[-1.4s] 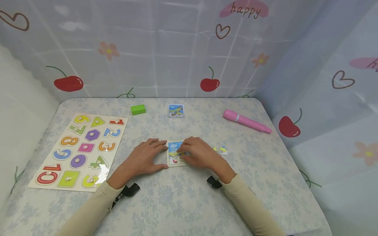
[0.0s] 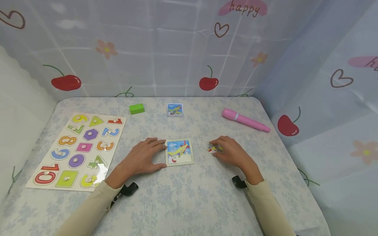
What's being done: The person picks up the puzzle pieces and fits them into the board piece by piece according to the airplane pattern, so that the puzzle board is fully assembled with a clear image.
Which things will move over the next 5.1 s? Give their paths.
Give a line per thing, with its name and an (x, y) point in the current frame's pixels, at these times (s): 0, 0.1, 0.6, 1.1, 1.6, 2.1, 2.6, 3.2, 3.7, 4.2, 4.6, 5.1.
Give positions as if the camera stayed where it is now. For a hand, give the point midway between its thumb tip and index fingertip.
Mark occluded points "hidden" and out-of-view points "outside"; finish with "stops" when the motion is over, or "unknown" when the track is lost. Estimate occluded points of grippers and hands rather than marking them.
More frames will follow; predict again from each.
yellow, red and white puzzle piece: (212, 149) (212, 149) (209, 150) (197, 152) (184, 155) (179, 158) stops
right hand: (213, 150) (213, 150) (211, 150) (198, 153) (187, 156) (182, 159) (181, 159) (181, 162) (192, 155) (215, 149) (225, 150) (224, 151)

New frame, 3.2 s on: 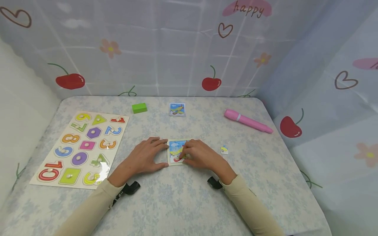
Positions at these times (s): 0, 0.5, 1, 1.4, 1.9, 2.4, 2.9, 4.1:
right hand: (183, 162) (194, 155) (217, 149) (227, 150) (226, 151) (225, 152) (219, 152) unknown

